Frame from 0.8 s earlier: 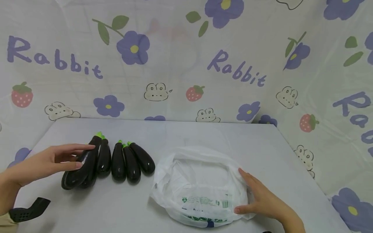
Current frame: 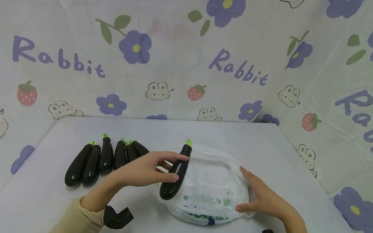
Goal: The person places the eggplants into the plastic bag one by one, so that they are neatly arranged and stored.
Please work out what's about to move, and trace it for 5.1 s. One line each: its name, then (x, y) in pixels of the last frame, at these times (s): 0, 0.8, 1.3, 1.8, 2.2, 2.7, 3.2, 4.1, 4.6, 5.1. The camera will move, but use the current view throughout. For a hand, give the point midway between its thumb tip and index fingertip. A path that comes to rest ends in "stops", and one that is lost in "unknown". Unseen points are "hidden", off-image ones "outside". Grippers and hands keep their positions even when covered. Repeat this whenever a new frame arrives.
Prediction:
dark purple eggplant: (176, 173) (224, 185) (228, 186) stops
left hand: (187, 163) (228, 170) (232, 171) (232, 171) (233, 171) (232, 171) (231, 170) (97, 147) (74, 157) (79, 159)

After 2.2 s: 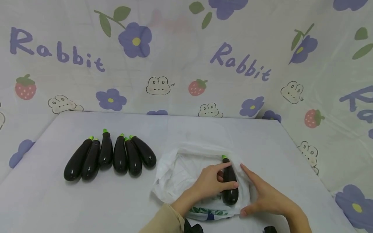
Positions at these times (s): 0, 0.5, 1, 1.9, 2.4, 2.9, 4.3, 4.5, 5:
left hand: (233, 168) (232, 168) (232, 166) (96, 143) (73, 152) (79, 155) (87, 158) stops

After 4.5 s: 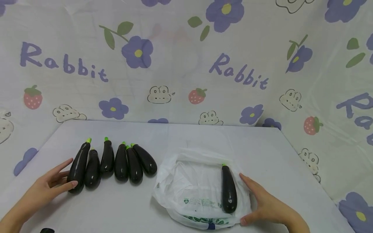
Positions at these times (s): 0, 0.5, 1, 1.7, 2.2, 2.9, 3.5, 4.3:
dark purple eggplant: (79, 168) (79, 168) (78, 168) (78, 168) (71, 160) (90, 160) (105, 164) (121, 172)
left hand: (89, 164) (89, 164) (89, 164) (89, 163) (82, 158) (97, 157) (110, 161) (125, 167)

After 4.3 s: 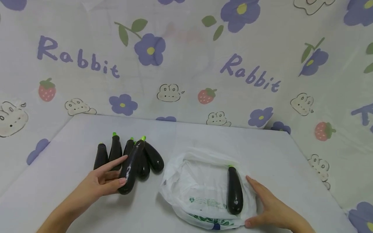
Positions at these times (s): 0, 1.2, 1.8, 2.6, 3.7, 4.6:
dark purple eggplant: (131, 168) (213, 185) (222, 188) stops
left hand: (134, 163) (213, 174) (224, 178) stops

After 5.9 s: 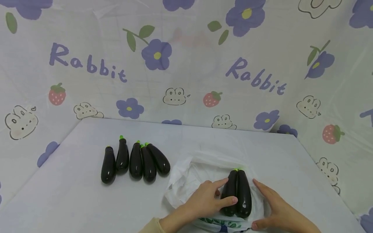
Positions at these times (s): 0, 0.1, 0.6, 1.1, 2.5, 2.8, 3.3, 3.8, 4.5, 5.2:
left hand: (231, 181) (229, 178) (159, 154) (114, 150) (112, 157) (113, 157) (114, 158) stops

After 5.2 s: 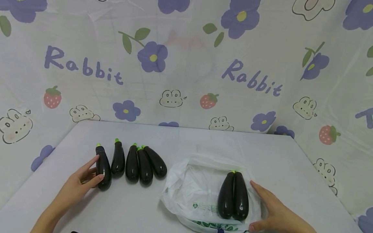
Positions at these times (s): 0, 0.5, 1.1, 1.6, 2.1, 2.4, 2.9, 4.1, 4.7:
dark purple eggplant: (103, 168) (103, 168) (102, 168) (101, 167) (99, 166) (97, 164) (96, 163) (103, 162) (107, 163)

